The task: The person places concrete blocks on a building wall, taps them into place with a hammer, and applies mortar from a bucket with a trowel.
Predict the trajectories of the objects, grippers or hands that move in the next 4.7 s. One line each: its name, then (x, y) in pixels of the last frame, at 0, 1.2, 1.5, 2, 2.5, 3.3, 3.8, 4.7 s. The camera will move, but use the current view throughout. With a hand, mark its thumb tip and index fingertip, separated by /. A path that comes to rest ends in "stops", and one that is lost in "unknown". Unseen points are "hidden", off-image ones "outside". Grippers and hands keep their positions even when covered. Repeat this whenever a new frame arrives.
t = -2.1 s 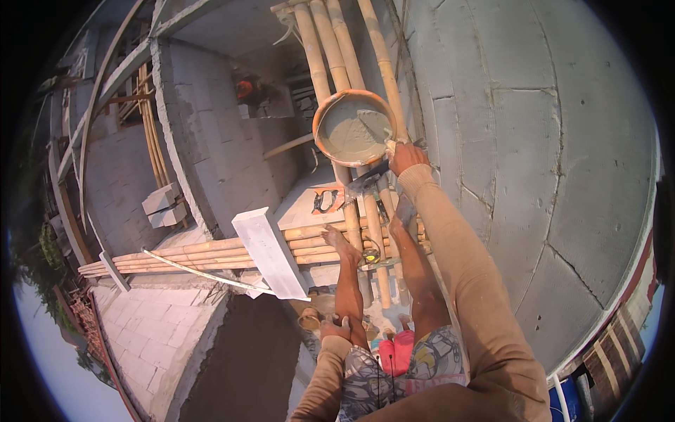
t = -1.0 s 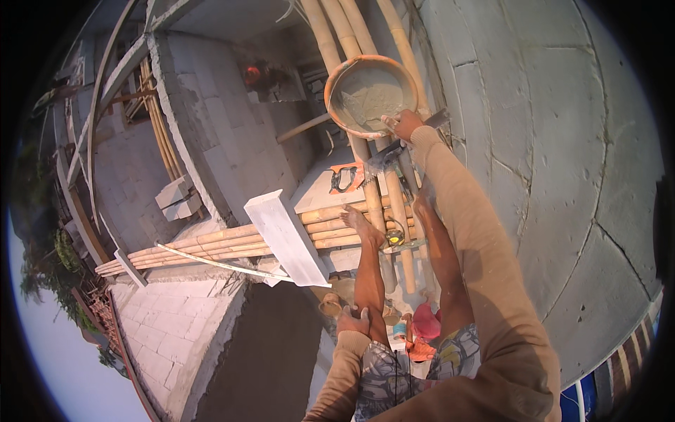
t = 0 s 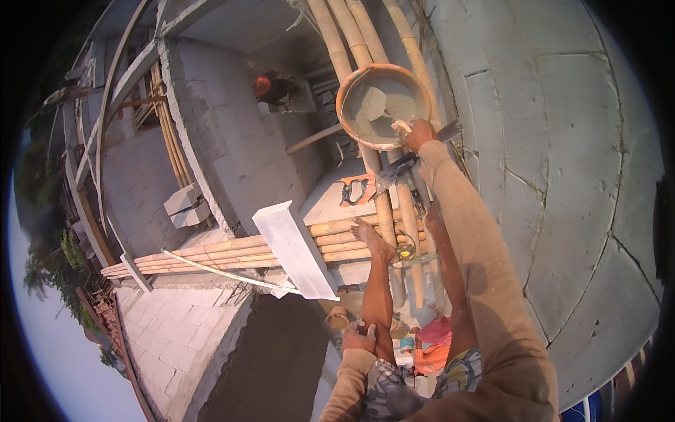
steel trowel with wooden handle: (381, 110) (436, 157) (435, 163) (539, 282) hidden (638, 296) (599, 275) (605, 262)
left hand: (373, 327)/(362, 326) (365, 303)/(352, 296) (367, 315)/(356, 308) (365, 299)/(353, 289) (576, 260)/(554, 217) unknown
right hand: (395, 127)/(408, 132) (458, 202)/(461, 186) (454, 207)/(453, 198) (528, 347)/(533, 314) unknown

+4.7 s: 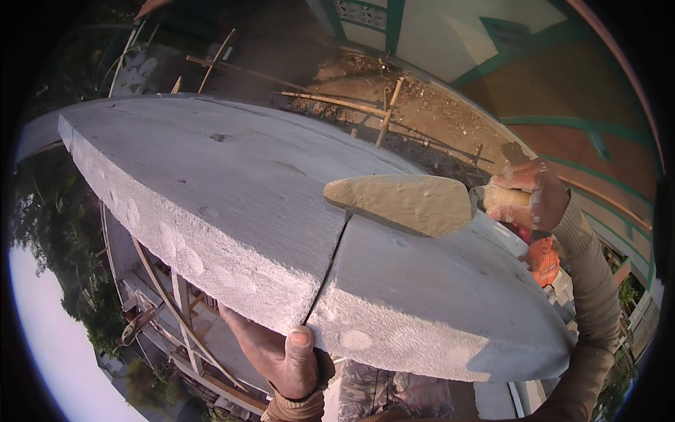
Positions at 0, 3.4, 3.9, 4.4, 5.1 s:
steel trowel with wooden handle: (427, 204) (259, 137) (313, 161) (381, 195) (490, 224)
right hand: (491, 215)/(492, 181) (314, 130)/(338, 118) (370, 162)/(379, 140) (454, 204)/(457, 172) (480, 227)/(481, 207)

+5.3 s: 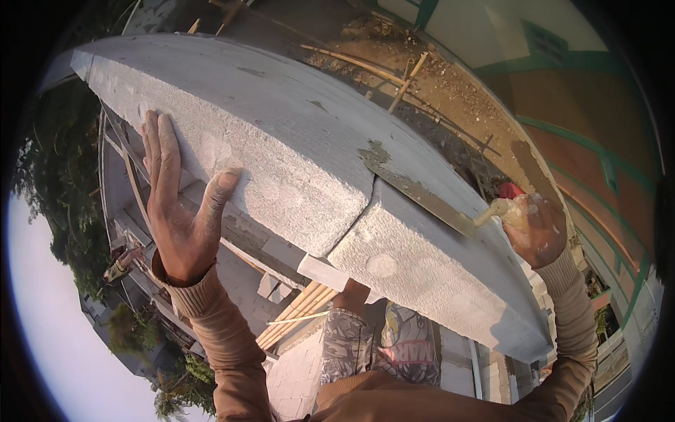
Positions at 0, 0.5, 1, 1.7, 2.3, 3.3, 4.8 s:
steel trowel with wooden handle: (443, 209) (495, 171) (531, 216) (442, 205) (504, 269) (505, 291) outside
left hand: (243, 172)/(169, 117) (282, 183)/(183, 121) (286, 185)/(193, 119) (250, 208)/(177, 142) (218, 222)/(181, 163) (439, 315)/(467, 293) (324, 331)/(312, 304)
right hand: (511, 224)/(520, 199) (499, 179)/(496, 154) (522, 216)/(526, 191) (489, 223)/(494, 208) (536, 291)/(542, 275) (538, 304)/(544, 288) outside/(527, 380)

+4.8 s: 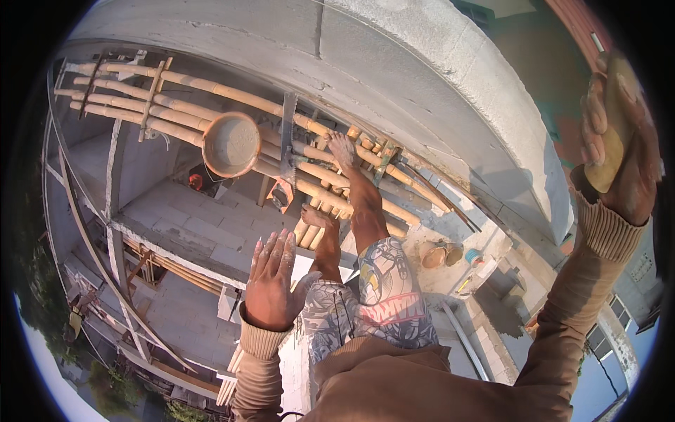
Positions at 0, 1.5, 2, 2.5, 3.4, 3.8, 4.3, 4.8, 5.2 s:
steel trowel with wooden handle: (614, 111) (422, 128) (317, 163) (292, 181) (441, 241) (440, 229) (459, 167) (453, 169) (451, 181)
left hand: (314, 276)/(293, 236) (322, 280)/(312, 275) (318, 266)/(321, 269) (307, 278)/(315, 282) (241, 258)/(241, 258) (241, 260)/(242, 257) (236, 300)/(235, 298) (234, 296)/(236, 294) (241, 296)/(243, 296)
right hand: (616, 120)/(584, 76) (416, 166)/(432, 156) (341, 194)/(347, 181) (322, 210)/(331, 195) (430, 262)/(439, 263) (444, 232)/(428, 234) (430, 147)/(419, 153) (424, 157)/(406, 158) (431, 168)/(417, 172)

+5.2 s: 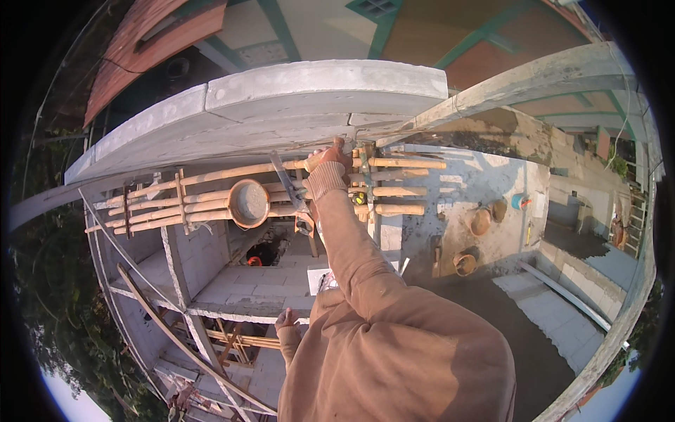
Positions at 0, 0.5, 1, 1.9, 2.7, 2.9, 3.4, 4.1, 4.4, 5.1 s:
steel trowel with wooden handle: (359, 135) (358, 154) (408, 205) (405, 186) (294, 228) (280, 247) (286, 294) (281, 289) (280, 293) (280, 295)
left hand: (288, 308)/(292, 310) (272, 248)/(266, 246) (292, 78)/(275, 62) (298, 78)/(279, 61) (329, 240)/(330, 234) (318, 253)/(322, 247) (302, 290)/(309, 285) stops
right hand: (338, 138)/(330, 146) (345, 159)/(344, 168) (413, 221)/(420, 212) (413, 209)/(418, 204) (334, 246)/(332, 230) (326, 262)/(315, 243) (328, 53)/(344, 30) (330, 67)/(357, 15) (313, 144)/(358, 72) (297, 96)/(298, 71)

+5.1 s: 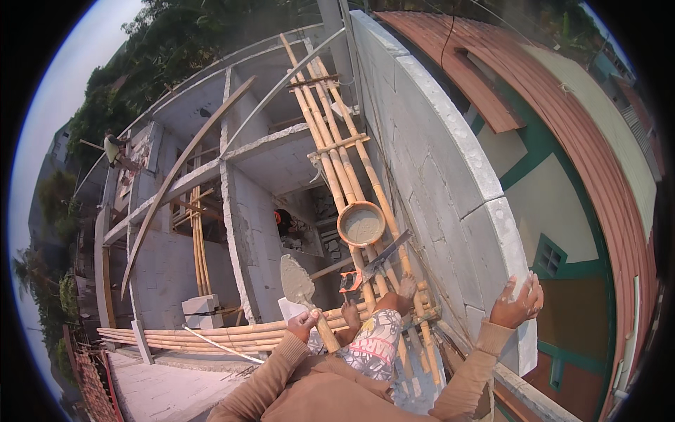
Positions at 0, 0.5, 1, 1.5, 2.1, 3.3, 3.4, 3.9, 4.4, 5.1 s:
steel trowel with wooden handle: (302, 292) (305, 298) (307, 297) (295, 296) (268, 303) (364, 257) (369, 250) (366, 223) (364, 221) (359, 227)
left hand: (313, 315)/(318, 316) (319, 316)/(325, 319) (322, 318)/(328, 320) (312, 313)/(317, 312) (283, 313)/(292, 312) (365, 284)/(366, 285) (368, 297)/(366, 294) (359, 354)/(353, 354) (360, 345)/(354, 344) (360, 364)/(350, 354)
right hand: (509, 281)/(526, 275) (523, 275)/(531, 274) (523, 277)/(532, 274) (526, 272)/(535, 271) (527, 272)/(535, 273) (367, 282)/(376, 279) (376, 272)/(383, 270) (373, 236)/(379, 231) (369, 231)/(372, 230) (365, 241)/(375, 240)

